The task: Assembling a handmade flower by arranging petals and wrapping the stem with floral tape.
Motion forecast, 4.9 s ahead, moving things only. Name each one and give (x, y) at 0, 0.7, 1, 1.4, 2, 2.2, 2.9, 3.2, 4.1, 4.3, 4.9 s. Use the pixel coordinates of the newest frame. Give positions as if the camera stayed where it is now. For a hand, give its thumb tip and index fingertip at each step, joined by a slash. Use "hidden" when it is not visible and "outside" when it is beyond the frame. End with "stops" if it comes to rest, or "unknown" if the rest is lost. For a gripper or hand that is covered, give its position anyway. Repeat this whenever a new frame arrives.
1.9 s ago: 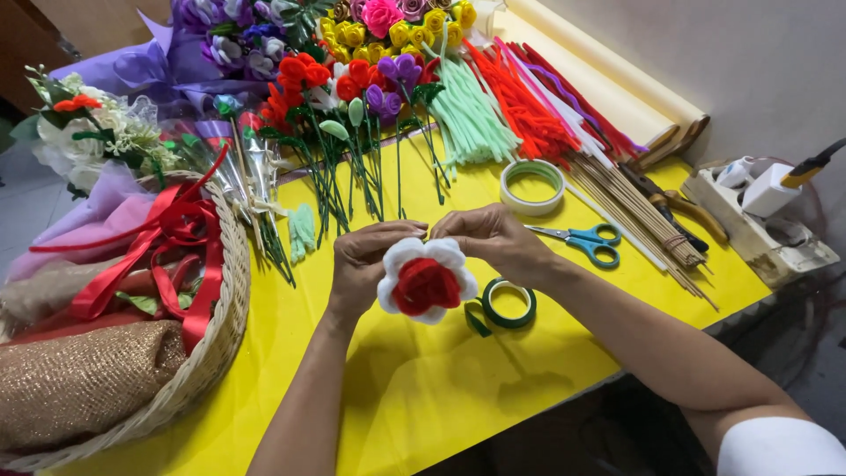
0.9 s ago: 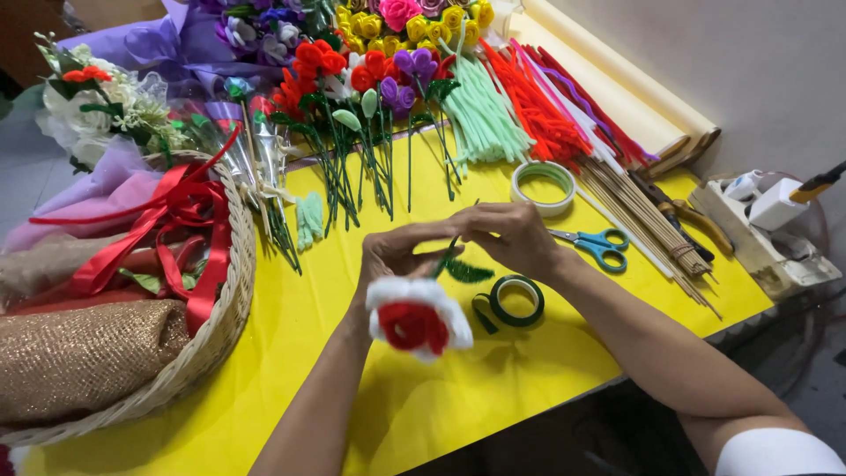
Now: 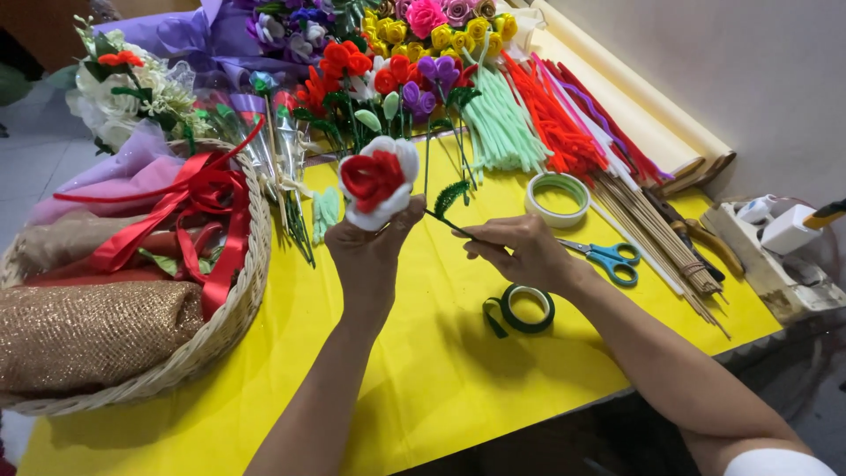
red and white pipe-cleaner flower with green stem: (378, 182) (457, 196) (459, 194) (458, 186) (452, 187) (452, 190) (448, 182) (493, 234) (463, 240) stops
left hand: (421, 205)/(408, 196) (471, 245)/(476, 225) (461, 240)/(468, 226) (456, 229)/(459, 218) (464, 232)/(460, 231) (469, 236)/(462, 229) (459, 232)/(439, 221) (461, 247)/(461, 256) (473, 248)/(458, 199) (470, 247)/(461, 207) (473, 247)/(466, 218)
right hand: (468, 242)/(457, 234) (475, 223)/(459, 206) (475, 217)/(457, 207) (471, 210)/(455, 191) (469, 203)/(483, 165) (470, 194)/(481, 176) (522, 211)/(494, 208) (542, 219)/(520, 200) (489, 237)/(485, 205) (489, 237)/(483, 197) (500, 225)/(488, 196)

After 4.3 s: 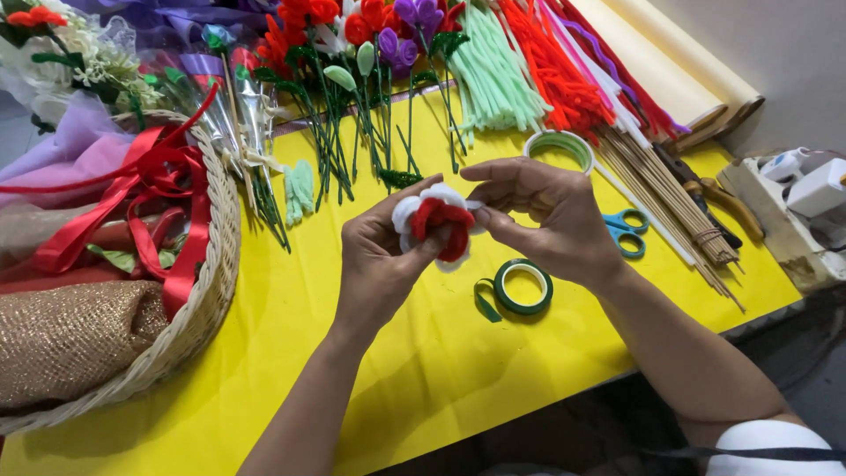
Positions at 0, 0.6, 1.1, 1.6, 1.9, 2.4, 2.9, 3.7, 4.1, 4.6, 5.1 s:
red and white pipe-cleaner flower with green stem: (440, 225) (440, 228) (452, 243) (446, 244) (437, 225) (434, 238) (423, 210) (439, 205) (432, 213) (438, 220) (431, 210)
left hand: (453, 232)/(441, 183) (455, 232)/(447, 197) (465, 247)/(464, 219) (456, 252)/(454, 215) (446, 233)/(437, 195) (450, 242)/(445, 208) (440, 223)/(424, 186) (363, 191)/(434, 168) (451, 228)/(431, 180) (454, 233)/(434, 189) (441, 217)/(421, 186)
right hand: (474, 219)/(466, 171) (486, 206)/(472, 170) (462, 218)/(457, 209) (460, 211)/(445, 208) (476, 226)/(465, 197) (472, 223)/(451, 217) (477, 202)/(457, 179) (474, 223)/(462, 197) (473, 227)/(464, 205) (473, 216)/(462, 215) (476, 207)/(474, 203)

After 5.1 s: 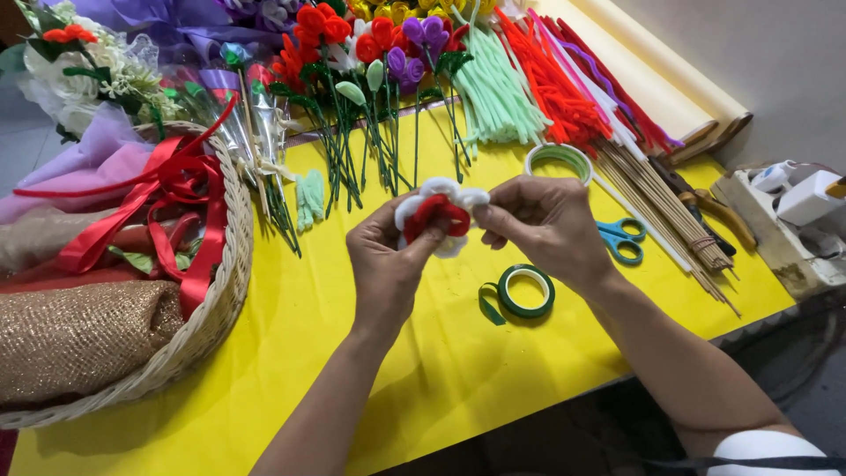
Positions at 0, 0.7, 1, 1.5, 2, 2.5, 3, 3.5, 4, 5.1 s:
red and white pipe-cleaner flower with green stem: (439, 217) (438, 221) (438, 219) (437, 217) (442, 221) (439, 223) (435, 221) (444, 226) (447, 233) (458, 233)
left hand: (448, 224)/(430, 194) (454, 228)/(435, 194) (454, 226)/(433, 195) (448, 225)/(427, 196) (456, 227)/(430, 198) (456, 225)/(426, 198) (451, 222)/(421, 199) (462, 230)/(432, 201) (467, 234)/(441, 203) (475, 233)/(453, 199)
right hand: (482, 214)/(479, 210) (485, 213)/(471, 199) (477, 211)/(469, 197) (481, 223)/(475, 184) (484, 211)/(476, 194) (482, 213)/(462, 194) (481, 215)/(467, 203) (485, 212)/(475, 195) (486, 215)/(467, 215) (489, 213)/(477, 193)

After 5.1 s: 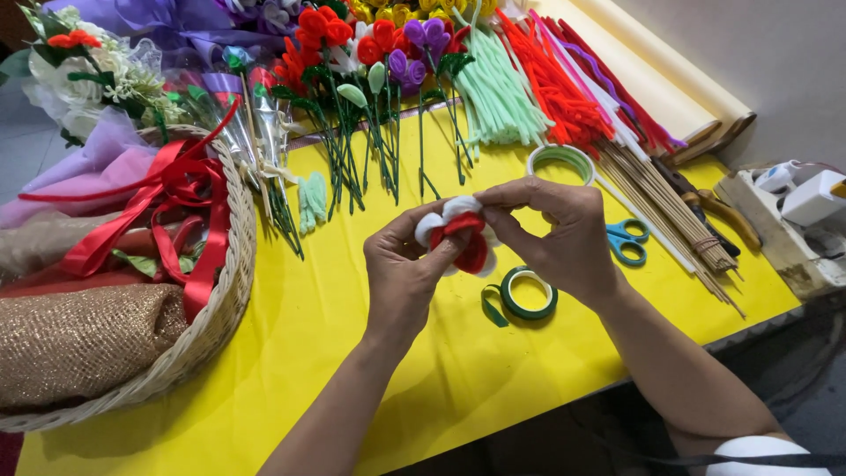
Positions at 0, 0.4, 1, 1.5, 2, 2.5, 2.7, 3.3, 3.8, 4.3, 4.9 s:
red and white pipe-cleaner flower with green stem: (459, 235) (460, 239) (462, 239) (459, 220) (463, 236) (449, 205) (450, 212) (451, 205) (462, 211) (450, 221) (453, 198)
left hand: (475, 235)/(453, 201) (477, 238)/(456, 210) (479, 236)/(457, 206) (463, 230)/(443, 193) (471, 233)/(457, 206) (354, 218)/(421, 173) (453, 224)/(429, 177) (376, 207)/(423, 171) (421, 213)/(432, 177) (346, 207)/(431, 160) (463, 242)/(414, 142)
right hand: (489, 215)/(477, 195) (482, 216)/(467, 200) (487, 211)/(469, 201) (498, 209)/(488, 181) (499, 208)/(476, 202) (496, 213)/(488, 180) (495, 212)/(485, 186) (496, 214)/(505, 181) (475, 238)/(466, 224) (477, 220)/(464, 177) (459, 226)/(461, 217)

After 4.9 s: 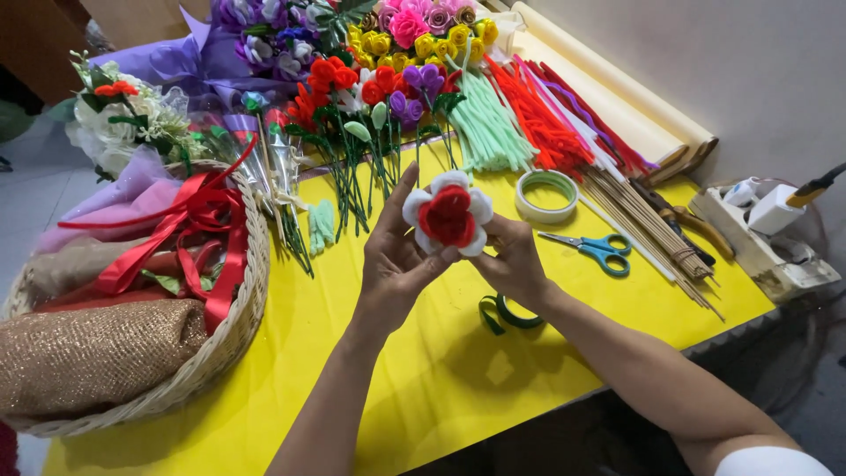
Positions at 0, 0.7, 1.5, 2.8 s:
red and white pipe-cleaner flower with green stem: (448, 216) (478, 259) (488, 250) (462, 244)
left hand: (458, 251)/(412, 167) (427, 255)/(465, 200) (382, 226)/(380, 188) (451, 250)/(447, 238)
right hand: (455, 242)/(457, 233) (462, 255)/(459, 239) (465, 253)/(458, 224) (431, 267)/(417, 213)

